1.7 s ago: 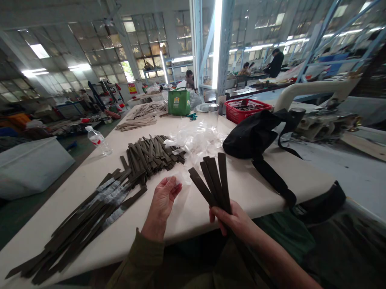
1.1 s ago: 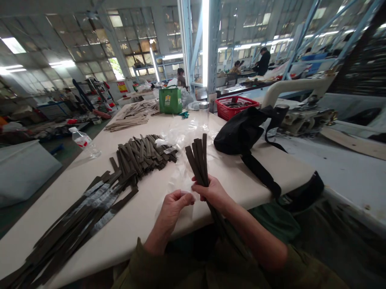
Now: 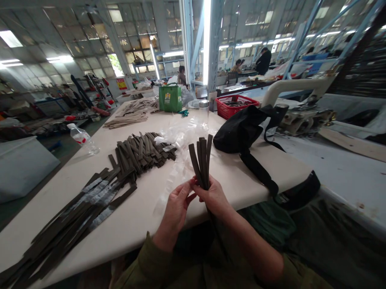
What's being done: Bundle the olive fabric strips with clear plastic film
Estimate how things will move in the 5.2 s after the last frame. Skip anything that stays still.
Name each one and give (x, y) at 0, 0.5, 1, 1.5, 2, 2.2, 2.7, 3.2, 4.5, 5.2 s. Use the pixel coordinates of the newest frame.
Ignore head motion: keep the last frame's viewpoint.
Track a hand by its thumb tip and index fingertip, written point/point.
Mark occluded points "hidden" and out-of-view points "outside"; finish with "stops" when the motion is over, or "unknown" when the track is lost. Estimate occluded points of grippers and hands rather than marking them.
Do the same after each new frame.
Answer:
bunch of olive fabric strips: (205, 181) (231, 180) (213, 210) (212, 208) (208, 210) (203, 198) (203, 200) (198, 208) (237, 191) (194, 195)
olive fabric strip: hidden hidden (193, 205) (193, 204) (191, 207) (190, 197) (186, 196) (179, 203) (74, 206) hidden
clear plastic sleeve: (191, 185) (175, 172) (167, 172) (171, 172) (168, 174) (173, 175) (168, 172) (167, 188) (100, 194) hidden
left hand: (189, 183)/(194, 181) (175, 177)/(176, 180) (168, 176)/(172, 177) (172, 179)/(175, 179) (171, 179)/(176, 182) (180, 183)/(184, 187) (180, 188)/(185, 189) (165, 181)/(169, 179) (113, 186)/(113, 186) (165, 212)/(168, 208)
right hand: (192, 185)/(194, 181) (217, 181)/(215, 188) (200, 219)/(203, 216) (200, 218)/(203, 215) (198, 219)/(201, 217) (192, 207)/(194, 207) (189, 206)/(194, 219) (186, 210)/(192, 223) (222, 187)/(219, 190) (183, 201)/(182, 199)

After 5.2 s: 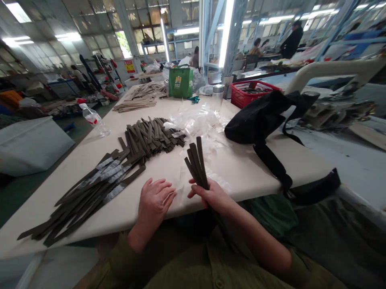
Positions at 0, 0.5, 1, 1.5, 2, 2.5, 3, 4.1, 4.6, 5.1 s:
bunch of olive fabric strips: (203, 181) (198, 175) (212, 195) (210, 194) (212, 192) (212, 193) (207, 196) (257, 180) (240, 188) (227, 195)
olive fabric strip: hidden hidden (199, 191) (199, 192) (195, 187) (194, 182) (190, 190) hidden hidden hidden
clear plastic sleeve: (180, 185) (184, 190) (171, 165) (180, 166) (178, 161) (183, 163) (184, 181) hidden hidden hidden
clear plastic sleeve: (210, 171) (210, 171) (210, 171) (210, 171) (210, 171) (210, 171) (210, 171) (210, 171) (210, 171) (205, 182)
left hand: (174, 194)/(176, 191) (183, 198)/(185, 193) (170, 169)/(171, 172) (186, 172)/(188, 174) (188, 177)/(191, 179) (190, 175)/(195, 177) (175, 168)/(180, 166) unknown
right hand: (192, 186)/(190, 183) (189, 183)/(185, 173) (201, 199)/(202, 208) (199, 198)/(199, 199) (199, 196)/(201, 205) (198, 194)/(200, 203) (196, 199)/(198, 207) (242, 178)/(237, 179) (231, 192)/(233, 188) (219, 195)/(224, 201)

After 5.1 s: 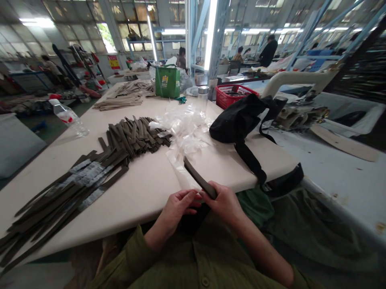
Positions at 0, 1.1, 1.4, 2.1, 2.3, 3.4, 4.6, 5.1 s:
bunch of olive fabric strips: (210, 191) (199, 180) (200, 184) (199, 194) (199, 191) (200, 195) (188, 196) (211, 180)
olive fabric strip: hidden hidden hidden (188, 192) (188, 188) (182, 189) (165, 189) (76, 145)
clear plastic sleeve: (186, 180) (188, 186) (183, 184) (166, 166) (168, 165) (172, 178) (160, 183) (73, 133)
left hand: (194, 192)/(199, 193) (192, 195)/(196, 198) (186, 189)/(186, 192) (171, 167)/(171, 170) (177, 173)/(177, 175) (167, 169)/(170, 167) (165, 184)/(170, 181) (84, 148)/(83, 138)
right hand: (202, 191)/(207, 197) (188, 187)/(192, 191) (190, 186)/(191, 187) (191, 199)/(190, 207) (190, 196)/(188, 203) (188, 196)/(192, 207) (176, 198)/(181, 211) (198, 180)/(194, 184)

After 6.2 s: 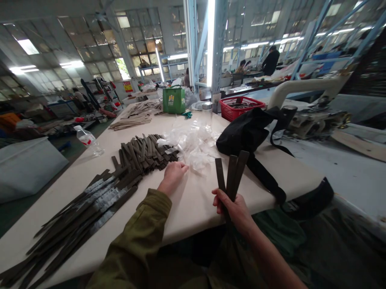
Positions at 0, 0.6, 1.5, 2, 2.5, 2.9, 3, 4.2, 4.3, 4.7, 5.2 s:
bunch of olive fabric strips: (228, 197) (210, 229) (208, 221) (210, 217) (209, 220) (207, 221) (205, 224) (229, 195) (228, 197) (228, 196) (222, 193)
olive fabric strip: hidden (196, 220) (199, 215) (194, 208) (190, 208) (189, 212) (187, 215) (76, 211) (78, 200) hidden hidden
clear plastic sleeve: (184, 162) (173, 176) (180, 178) (181, 185) (181, 196) (183, 204) (180, 207) (97, 193) (99, 189) hidden hidden
clear plastic sleeve: hidden hidden hidden hidden hidden hidden hidden hidden hidden (193, 170) (196, 189)
left hand: (189, 168)/(188, 172) (174, 186)/(175, 189) (186, 192)/(188, 192) (192, 206)/(195, 208) (185, 201)/(189, 198) (176, 195)/(179, 187) (168, 189)/(172, 184) (108, 193)/(108, 192) (112, 188)/(110, 185) (193, 177)/(199, 173) (186, 193)/(191, 191)
right hand: (217, 188)/(212, 194) (198, 232)/(198, 244) (198, 221)/(199, 236) (198, 219)/(198, 232) (194, 219)/(195, 231) (194, 222)/(196, 233) (193, 224)/(197, 237) (216, 190)/(211, 193) (217, 190)/(211, 193) (215, 192)/(210, 196) (209, 192)/(203, 197)

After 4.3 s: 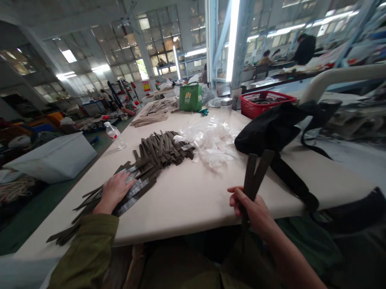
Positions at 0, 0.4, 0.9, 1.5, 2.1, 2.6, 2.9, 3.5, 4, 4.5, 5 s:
bunch of olive fabric strips: (249, 197) (249, 196) (241, 193) (211, 181) (215, 165) (212, 172) (213, 169) (198, 162) (197, 183) (195, 188) (211, 206)
clear plastic sleeve: hidden (210, 167) (214, 185) (192, 191) (192, 185) (198, 190) (199, 188) (192, 189) (186, 200) (184, 201) (173, 182)
left hand: (135, 178)/(134, 176) (210, 174)/(216, 170) (204, 188)/(209, 187) (187, 165)/(188, 161) (179, 186)/(193, 192) (195, 198)/(196, 194) (195, 208)/(195, 206) (190, 212)/(194, 210) (190, 203)/(193, 202) (197, 209)/(199, 213) (178, 187)/(178, 191)
right hand: (236, 188)/(229, 192) (235, 190)/(228, 194) (228, 190)/(221, 194) (195, 192)/(197, 194) (201, 174)/(206, 182) (200, 183)/(204, 187) (203, 179)/(206, 183) (191, 168)/(192, 171) (188, 193)/(188, 196) (190, 192)/(195, 197) (210, 209)/(208, 224)

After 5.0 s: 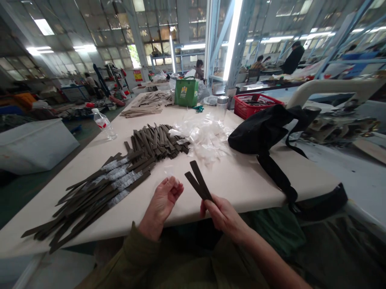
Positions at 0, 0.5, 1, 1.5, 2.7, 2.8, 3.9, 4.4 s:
bunch of olive fabric strips: (206, 197) (205, 205) (204, 204) (205, 204) (203, 203) (203, 204) (200, 201) (216, 184)
olive fabric strip: (199, 191) (196, 200) (195, 199) (196, 199) (192, 196) (192, 197) (187, 194) (143, 169)
clear plastic sleeve: (170, 173) (174, 176) (174, 174) (176, 175) (179, 179) (179, 180) (185, 190) (143, 169)
left hand: (175, 178)/(174, 183) (182, 180)/(182, 182) (175, 177)/(177, 178) (174, 177)/(177, 178) (183, 182)/(186, 179) (182, 180)/(184, 177) (185, 183)/(188, 185) (148, 163)/(153, 160)
right hand: (205, 199)/(203, 213) (200, 208)/(200, 221) (199, 206)/(197, 216) (199, 206)/(198, 218) (197, 205)/(195, 214) (197, 205)/(195, 214) (195, 205)/(193, 213) (207, 185)/(203, 189)

